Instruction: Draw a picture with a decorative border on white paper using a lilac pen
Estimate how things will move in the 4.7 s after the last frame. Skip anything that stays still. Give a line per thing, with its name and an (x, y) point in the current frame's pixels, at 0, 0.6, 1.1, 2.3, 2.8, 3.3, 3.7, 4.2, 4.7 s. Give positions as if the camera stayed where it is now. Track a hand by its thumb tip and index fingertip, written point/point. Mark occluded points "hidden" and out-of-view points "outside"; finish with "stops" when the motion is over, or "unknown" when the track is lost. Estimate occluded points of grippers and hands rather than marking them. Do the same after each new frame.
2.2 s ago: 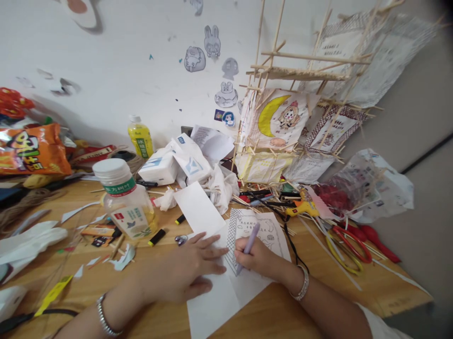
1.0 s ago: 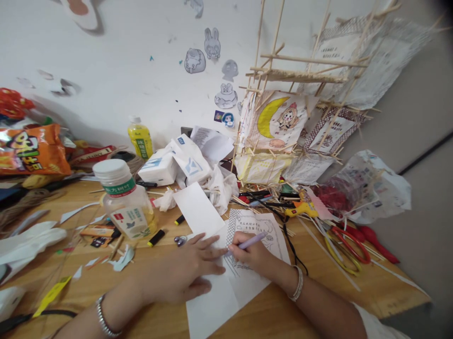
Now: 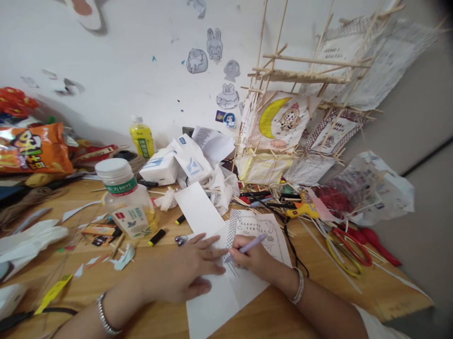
left hand: (205, 287)/(229, 277) (203, 291)/(227, 279) (204, 290)/(227, 280) (203, 291)/(227, 279) (202, 293)/(222, 284) stops

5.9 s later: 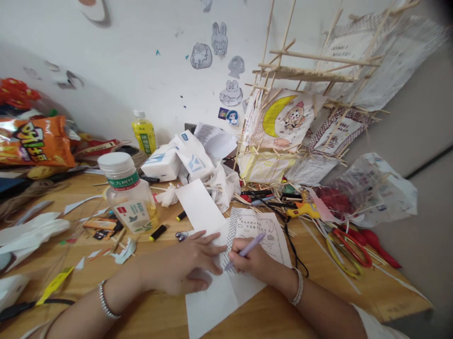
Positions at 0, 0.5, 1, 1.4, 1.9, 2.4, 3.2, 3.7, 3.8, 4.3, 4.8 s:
lilac pen: (246, 250) (247, 249) (269, 223) (267, 230) (289, 226) (298, 219) (290, 226) (262, 243) (256, 249) (248, 252) (249, 259)
paper with bordered drawing: (257, 241) (257, 241) (256, 245) (256, 248) (256, 238) (251, 234) (228, 223) (229, 226) (231, 227) (235, 234) (237, 235)
left hand: (201, 288)/(218, 284) (201, 287)/(220, 283) (213, 265)/(227, 265) (210, 258)/(228, 255) (210, 256)/(230, 235) (216, 245)/(224, 231) (212, 244)/(222, 233) (214, 251)/(229, 241) (215, 252)/(230, 245) (216, 257)/(233, 260) (216, 266)/(234, 250)
right hand: (227, 256)/(237, 263) (227, 255)/(238, 263) (261, 209)/(254, 208) (267, 219)/(260, 219) (276, 208)/(273, 207) (278, 203)/(278, 200) (276, 206)/(271, 198) (236, 244)/(239, 250) (232, 252)/(236, 252) (227, 254)/(236, 262) (228, 258)/(237, 266)

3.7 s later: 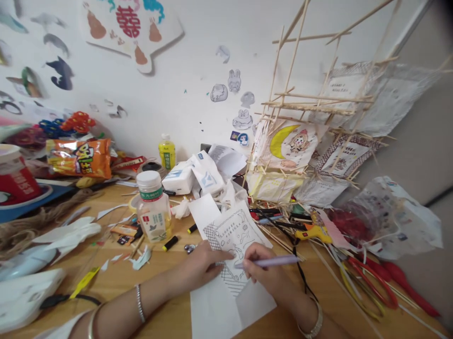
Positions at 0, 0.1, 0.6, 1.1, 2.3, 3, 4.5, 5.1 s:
lilac pen: (269, 262) (263, 267) (255, 271) (256, 279) (257, 281) (258, 280) (257, 283) (258, 284)
paper with bordered drawing: (237, 242) (239, 243) (242, 250) stops
left hand: (221, 267)/(236, 258) (222, 268)/(237, 262) (223, 272)/(239, 278) (222, 283)/(241, 267) (221, 286)/(239, 269) (220, 285)/(238, 268) (220, 285)/(235, 255) (219, 288)/(236, 257)
right hand: (243, 261)/(246, 267) (239, 268)/(242, 268) (233, 271)/(242, 280) (235, 276)/(243, 285) (236, 275)/(245, 285) (237, 272)/(245, 284) (235, 280)/(245, 290) (236, 281)/(245, 289)

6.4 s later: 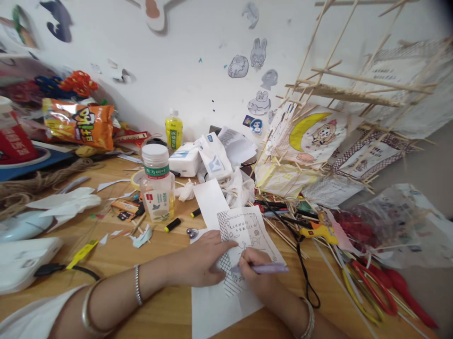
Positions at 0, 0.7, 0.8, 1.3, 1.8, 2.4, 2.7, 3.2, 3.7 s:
lilac pen: (262, 269) (261, 277) (259, 280) (259, 286) (260, 283) (260, 283) (260, 281) (261, 278) (263, 272)
right hand: (240, 261)/(248, 273) (238, 270)/(247, 281) (238, 272)/(246, 283) (235, 279)/(244, 289) (237, 276)/(246, 285) (238, 273)/(247, 283) (239, 272)/(247, 282) (239, 268)/(248, 279) (241, 264)/(248, 275)

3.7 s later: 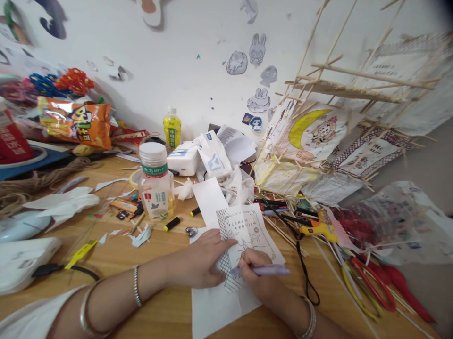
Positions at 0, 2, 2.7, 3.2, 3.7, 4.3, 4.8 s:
lilac pen: (263, 270) (276, 239) (274, 249) stops
paper with bordered drawing: (246, 241) (228, 233) (224, 231) stops
left hand: (221, 278)/(239, 245) (241, 294)/(261, 287) (229, 274)/(246, 268) stops
right hand: (241, 262)/(248, 274) (264, 227)/(255, 219) (252, 245)/(262, 258) (253, 247)/(264, 260) (252, 248)/(262, 262) (254, 248)/(264, 261) (253, 248)/(265, 261)

